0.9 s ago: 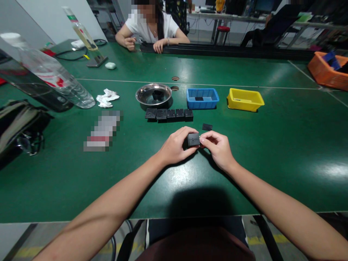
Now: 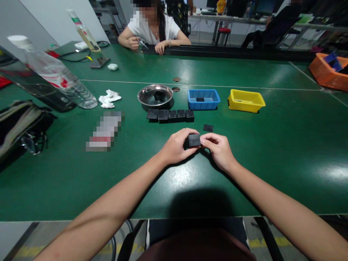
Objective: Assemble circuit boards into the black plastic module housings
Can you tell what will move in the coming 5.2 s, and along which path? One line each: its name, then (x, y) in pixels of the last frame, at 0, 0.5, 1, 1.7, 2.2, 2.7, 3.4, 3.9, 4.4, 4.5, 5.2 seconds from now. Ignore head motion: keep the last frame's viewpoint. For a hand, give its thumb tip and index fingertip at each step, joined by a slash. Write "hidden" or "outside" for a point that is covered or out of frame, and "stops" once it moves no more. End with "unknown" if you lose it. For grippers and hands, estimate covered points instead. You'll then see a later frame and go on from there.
black plastic module housing: (194, 141) (192, 141) (191, 142) (186, 139) stops
right hand: (200, 141)/(199, 142) (199, 141)/(199, 142) (198, 141)/(198, 142) (198, 142)/(197, 136) (199, 143)/(198, 138) stops

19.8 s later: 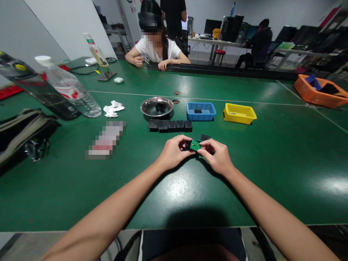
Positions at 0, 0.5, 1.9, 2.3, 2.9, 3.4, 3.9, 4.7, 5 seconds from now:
left hand: (195, 153)/(193, 144) (195, 153)/(193, 143) (196, 149)/(193, 140) (197, 152)/(196, 143) (199, 155)/(199, 144) stops
right hand: (199, 149)/(199, 147) (200, 148)/(198, 146) (200, 146)/(198, 141) (198, 147)/(199, 151) (198, 149)/(198, 152) stops

